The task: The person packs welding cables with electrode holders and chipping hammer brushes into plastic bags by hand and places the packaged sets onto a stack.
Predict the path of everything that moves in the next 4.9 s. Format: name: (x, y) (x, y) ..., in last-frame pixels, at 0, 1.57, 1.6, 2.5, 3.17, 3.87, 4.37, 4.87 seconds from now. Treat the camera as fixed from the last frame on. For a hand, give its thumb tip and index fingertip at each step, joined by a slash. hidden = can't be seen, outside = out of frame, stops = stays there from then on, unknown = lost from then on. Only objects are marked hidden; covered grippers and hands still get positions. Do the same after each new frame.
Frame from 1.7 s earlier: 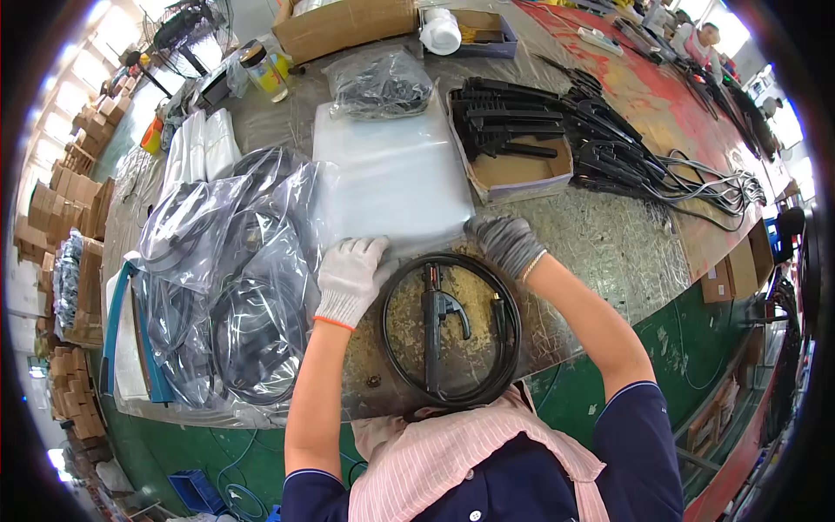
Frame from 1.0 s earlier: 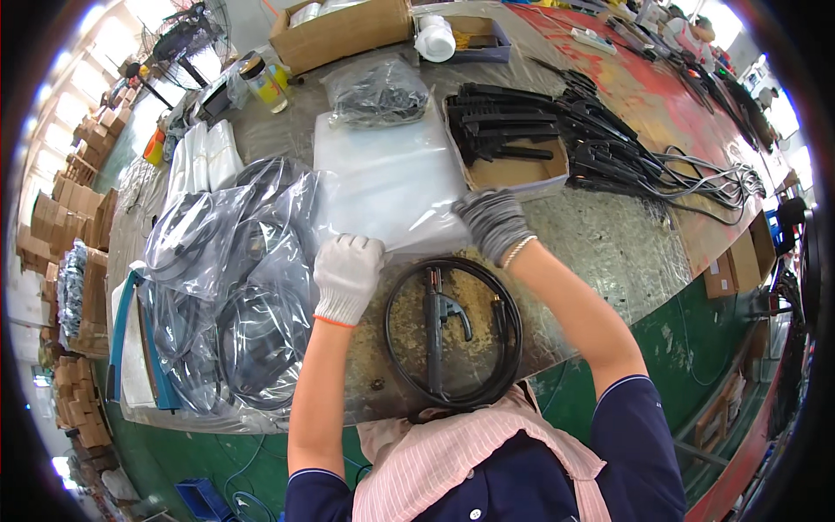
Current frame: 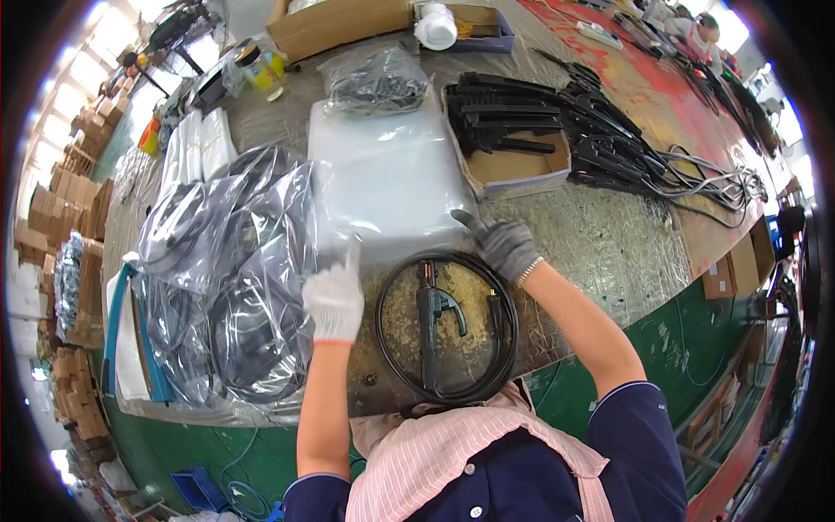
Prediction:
black welding cable with electrode holder: (445, 325) (445, 325) (445, 325) (455, 311) (467, 324) (186, 378) (188, 279) (214, 228)
clear plastic bag: (389, 193) (437, 284) (438, 288) (442, 266) (466, 308) (194, 362) (198, 276) (217, 228)
black chipping hammer brush: (515, 145) (506, 180) (515, 183) (467, 309) (492, 326) (125, 424) (185, 273) hidden
left hand: (347, 275)/(354, 239) (397, 362)/(388, 323) (394, 365)/(386, 327) (434, 320)/(446, 307) (411, 405)/(420, 371) (126, 465)/(83, 438) (201, 311)/(186, 301) (250, 328)/(214, 312)
right hand: (486, 236)/(473, 214) (532, 206)/(525, 197) (534, 210)/(524, 205) (478, 354)/(480, 321) (531, 384)/(524, 373) (137, 204)/(125, 202) (412, 136)/(391, 104) (608, 201)/(627, 181)

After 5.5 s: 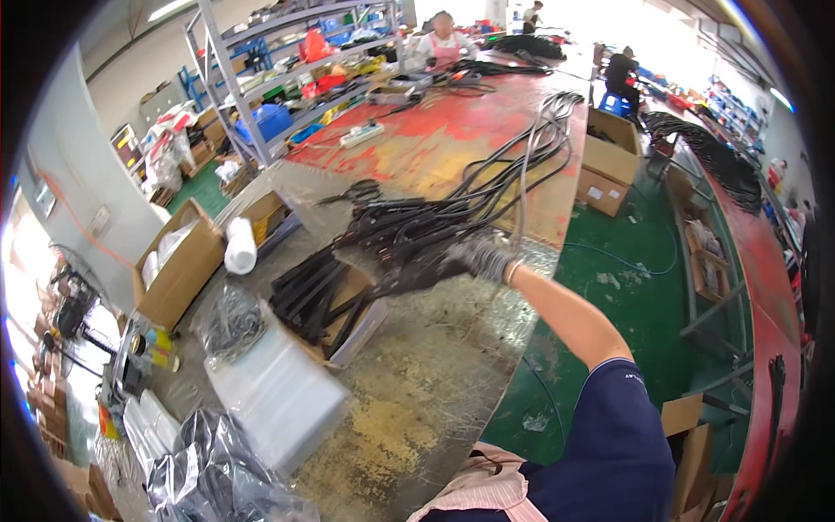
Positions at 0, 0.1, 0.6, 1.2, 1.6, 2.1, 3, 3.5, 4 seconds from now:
black welding cable with electrode holder: (424, 274) (387, 334) (396, 372) (322, 362) (333, 406) (261, 459) (204, 507) (251, 484) (300, 451)
left hand: (307, 515)/(281, 510) (345, 482)/(322, 463) (368, 470)/(348, 448) (318, 487)/(330, 465) (213, 496)/(229, 447) (249, 446)/(267, 426) (173, 521)/(198, 515) (210, 471)/(251, 472) (359, 469)/(342, 479)
right hand: (442, 272)/(434, 256) (418, 327)/(394, 314) (350, 450)/(307, 441) (279, 449)/(234, 430) (455, 313)/(433, 306) (309, 442)/(284, 450) (451, 336)/(437, 321) (213, 452)/(206, 426) (303, 377)/(295, 382)

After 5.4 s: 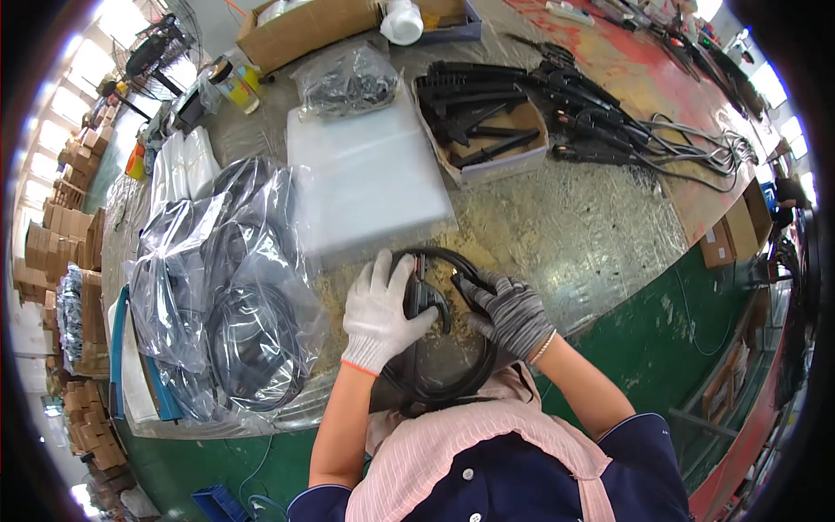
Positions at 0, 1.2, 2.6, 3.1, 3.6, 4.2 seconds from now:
black welding cable with electrode holder: (437, 324) (428, 307) (428, 307) (428, 307) (430, 293) (453, 313)
clear plastic bag: (368, 180) (363, 168) (422, 258) (422, 240) (422, 250) (458, 299)
black chipping hammer brush: (498, 147) (498, 147) (498, 147) (522, 126) (451, 290) (480, 318)
left hand: (423, 305)/(406, 254) (358, 240)/(356, 226) (380, 349)/(393, 308) (387, 306)/(391, 296) (431, 301)/(438, 298) (406, 397)/(404, 359)
right hand: (474, 304)/(467, 271) (439, 222)/(430, 196) (511, 196)/(498, 180) (559, 177)/(563, 155) (472, 327)/(472, 305) (537, 347)/(519, 337)

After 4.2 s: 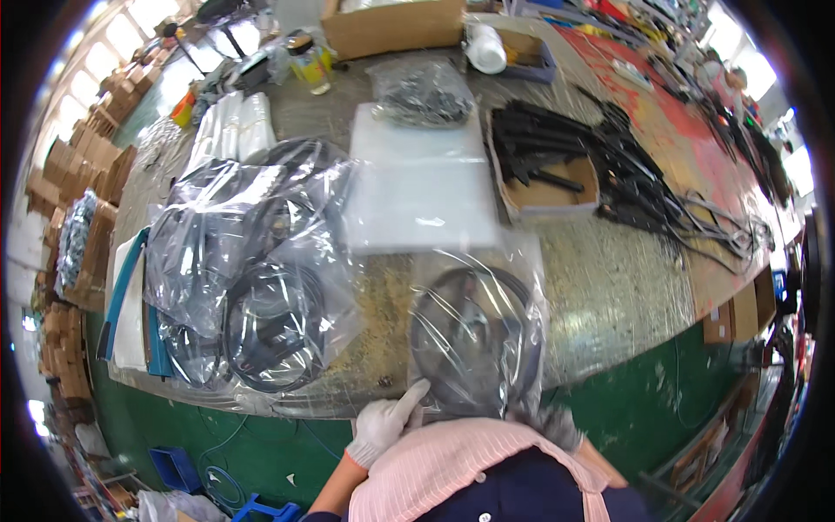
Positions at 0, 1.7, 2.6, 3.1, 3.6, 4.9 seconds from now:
black welding cable with electrode holder: (475, 339) (220, 278) hidden hidden hidden hidden
clear plastic bag: (476, 326) (220, 278) hidden hidden hidden hidden
black welding cable with electrode holder: hidden (618, 211) (587, 280) (513, 343) (336, 333) (314, 274)
left hand: (414, 410)/(422, 374) (207, 355)/(193, 337) (422, 352)/(429, 325) (450, 353)/(448, 318) (193, 343)/(219, 384) (157, 305)/(212, 341)
right hand: (543, 386)/(529, 373) (631, 223)/(650, 201) (582, 286)/(590, 274) (523, 332)/(531, 303) (578, 256)/(564, 241) (654, 265)/(651, 252)

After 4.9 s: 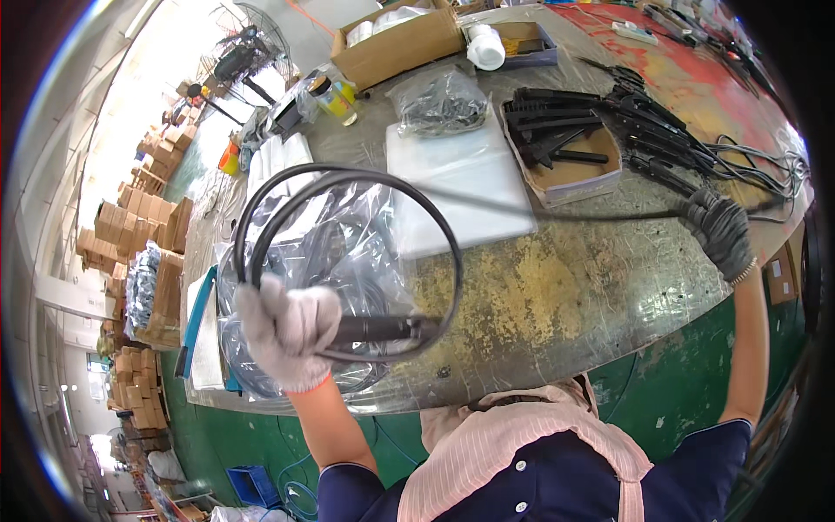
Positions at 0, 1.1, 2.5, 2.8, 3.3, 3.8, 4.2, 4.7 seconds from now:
black welding cable with electrode holder: (350, 261) (503, 284) (505, 321) stops
clear plastic bag: hidden (456, 178) (458, 185) (456, 181) (459, 178) (463, 192) (456, 196) (463, 204)
left hand: (230, 298)/(274, 320) (525, 364)/(516, 359) (461, 253)/(456, 235) (458, 251)/(457, 242) (462, 249)/(455, 239) (429, 251)/(418, 230) (428, 265)/(428, 232) (432, 280)/(452, 244)
right hand: (687, 220)/(680, 207) (553, 263)/(551, 244) (521, 243)/(517, 225) (531, 225)/(531, 222) (529, 222)/(527, 208) (553, 224)/(550, 212) (542, 236)/(547, 228) (559, 255)/(546, 223)

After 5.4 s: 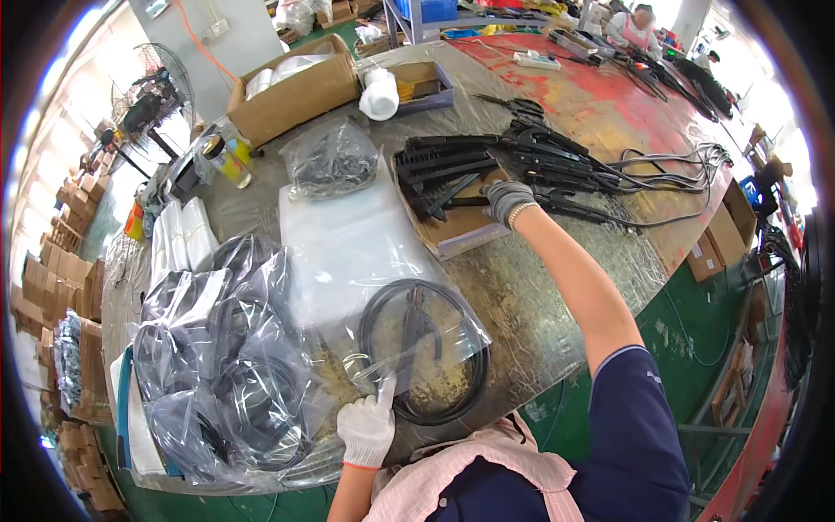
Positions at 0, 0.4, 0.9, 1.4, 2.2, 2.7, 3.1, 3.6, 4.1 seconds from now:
black welding cable with electrode holder: (423, 351) (423, 351) (423, 351) (423, 351) (416, 347) (426, 382) (424, 503) (85, 320) (212, 306)
clear plastic bag: (404, 320) (409, 303) (411, 302) (413, 305) (410, 310) (447, 352) (565, 313) (156, 233) (214, 309)
black chipping hammer brush: (467, 201) (470, 216) (495, 217) (441, 292) (442, 353) (449, 394) (415, 504) (80, 317) hidden
left hand: (382, 410)/(389, 378) (388, 373)/(396, 359) (412, 372)/(421, 355) (408, 367)/(416, 350) (410, 385)/(418, 368) (405, 449)/(400, 418) (361, 510)/(309, 474) (69, 399)/(45, 372) (203, 399)/(180, 388)
right hand: (485, 208)/(482, 190) (498, 226)/(486, 220) (530, 215)/(508, 217) (490, 320)/(469, 293) (459, 372)/(466, 352) (515, 398)/(511, 387) (580, 313)/(565, 274) (118, 209)/(106, 204) (479, 160)/(473, 136)

